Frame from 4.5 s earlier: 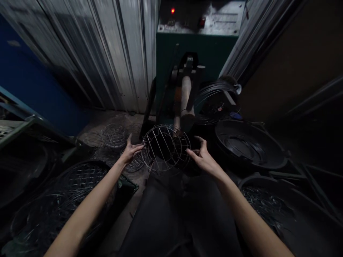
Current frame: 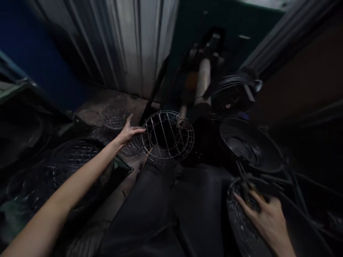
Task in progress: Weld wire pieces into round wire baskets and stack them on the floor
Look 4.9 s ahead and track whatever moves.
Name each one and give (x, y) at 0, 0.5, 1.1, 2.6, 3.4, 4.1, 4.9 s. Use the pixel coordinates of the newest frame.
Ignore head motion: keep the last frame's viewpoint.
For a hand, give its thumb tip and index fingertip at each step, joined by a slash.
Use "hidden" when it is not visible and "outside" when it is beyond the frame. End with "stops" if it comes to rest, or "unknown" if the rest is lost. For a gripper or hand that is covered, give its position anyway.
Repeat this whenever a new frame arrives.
round wire basket frame: (168, 137) (171, 140) (168, 137) (167, 136) (167, 138) (169, 140) (175, 143)
round wire grate with parallel bars: (165, 136) (169, 137) (165, 135) (165, 134) (165, 135) (166, 137) (172, 139)
pliers with yellow and black handles: hidden (203, 151) (200, 147) (189, 146) (210, 149) (254, 226) hidden
left hand: (145, 130)/(133, 115) (146, 131)/(134, 117) (146, 130)/(135, 116) (146, 130)/(136, 116) (147, 131)/(137, 118) (146, 131)/(147, 129) (152, 134)/(152, 133)

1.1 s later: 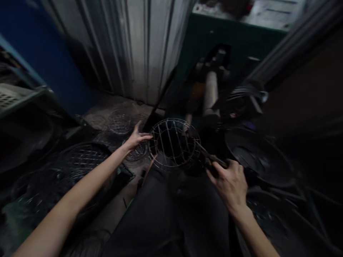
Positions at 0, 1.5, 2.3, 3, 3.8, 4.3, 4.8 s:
round wire basket frame: (174, 145) (174, 144) (173, 146) (175, 147) (182, 151) (176, 153) (175, 150)
round wire grate with parallel bars: (171, 143) (172, 142) (171, 142) (172, 145) (179, 147) (174, 149) (174, 156)
pliers with yellow and black handles: (211, 158) (204, 158) (224, 162) (269, 250) hidden hidden hidden
left hand: (153, 137)/(142, 122) (153, 137)/(143, 123) (154, 138)/(144, 124) (152, 138)/(154, 136) (158, 141)/(158, 140) (152, 143)/(152, 142) (149, 138)/(149, 137)
right hand: (210, 169)/(213, 166) (211, 165)/(203, 167) (216, 165)/(206, 167) (262, 236)/(267, 240) (203, 149)/(203, 147) (202, 150)/(201, 147) (199, 159)/(196, 152)

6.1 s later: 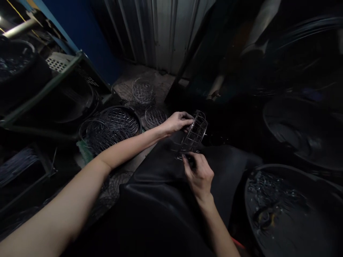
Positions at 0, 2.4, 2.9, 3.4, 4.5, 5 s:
round wire basket frame: (194, 136) hidden hidden (208, 145) (203, 145) (203, 149)
round wire grate with parallel bars: (192, 137) (180, 128) (138, 85) hidden hidden hidden
thin wire ring: hidden hidden hidden hidden (302, 128) (264, 137)
left hand: (196, 121)/(194, 121) (170, 100)/(171, 100) (129, 86)/(127, 86) (186, 128)/(190, 113) (193, 130)/(190, 124) (193, 127)/(192, 123)

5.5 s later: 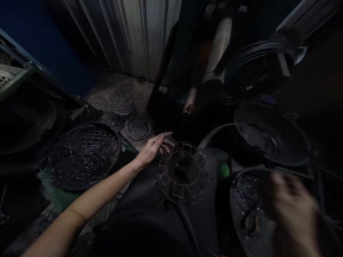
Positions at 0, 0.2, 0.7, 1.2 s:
thin wire ring: (202, 162) (184, 170) (181, 168) (180, 168)
left hand: (163, 133)/(170, 133) (165, 140)/(167, 137) (160, 145)/(166, 140) (160, 146)/(164, 142)

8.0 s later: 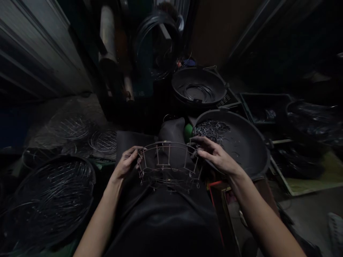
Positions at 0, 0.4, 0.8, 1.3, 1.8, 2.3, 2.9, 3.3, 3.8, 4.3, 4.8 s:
round wire basket frame: (169, 166) (176, 168) (173, 168) (168, 159) (169, 154) (168, 137) (171, 143) (170, 142) (168, 145) (177, 157) (181, 162)
thin wire ring: (169, 158) (176, 160) (174, 161) (169, 151) (170, 150) (168, 135) (171, 143) (170, 142) (168, 144) (177, 151) (180, 154)
left hand: (139, 150)/(144, 150) (147, 150)/(152, 151) (154, 150)/(160, 150) (151, 140)/(153, 146) (149, 136)/(150, 138) (142, 132)/(143, 135) (146, 138)/(146, 136) (145, 139)/(147, 138) (141, 139)/(143, 139) (151, 142)/(153, 142) (160, 143)/(158, 144)
right hand: (197, 150)/(191, 139) (207, 156)/(202, 145) (204, 157)/(199, 145) (195, 148)/(192, 138) (191, 139)/(186, 134) (191, 150)/(187, 149) (191, 152)/(193, 145) (191, 149)/(192, 144) (191, 158)/(193, 149) (202, 137)/(194, 133) (192, 139)/(189, 145)

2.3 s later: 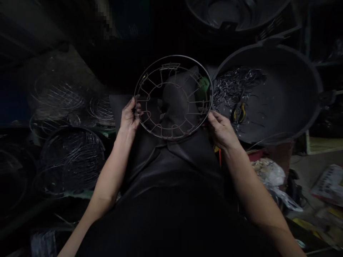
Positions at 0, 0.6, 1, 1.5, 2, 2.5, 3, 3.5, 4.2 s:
round wire basket frame: (173, 99) (177, 107) (175, 106) (173, 110) (185, 128) (191, 134) (184, 133) (195, 131) (192, 128)
thin wire ring: (173, 96) (177, 107) (175, 106) (173, 109) (185, 120) (190, 124) (184, 133) (195, 131) (192, 128)
left hand: (136, 95)/(138, 98) (144, 103)/(144, 101) (143, 104)/(146, 103) (136, 105)/(139, 105) (148, 109)/(151, 109) (161, 109)/(158, 111) (158, 95)/(162, 80) (153, 108)/(164, 114) (161, 111)/(168, 111)
right hand: (205, 115)/(199, 114) (204, 117)/(207, 108) (204, 113)/(205, 105) (203, 124)/(206, 113) (229, 95)/(216, 87) (213, 98)/(205, 110) (223, 118)/(221, 117) (236, 120)/(239, 116) (226, 117)/(226, 113)

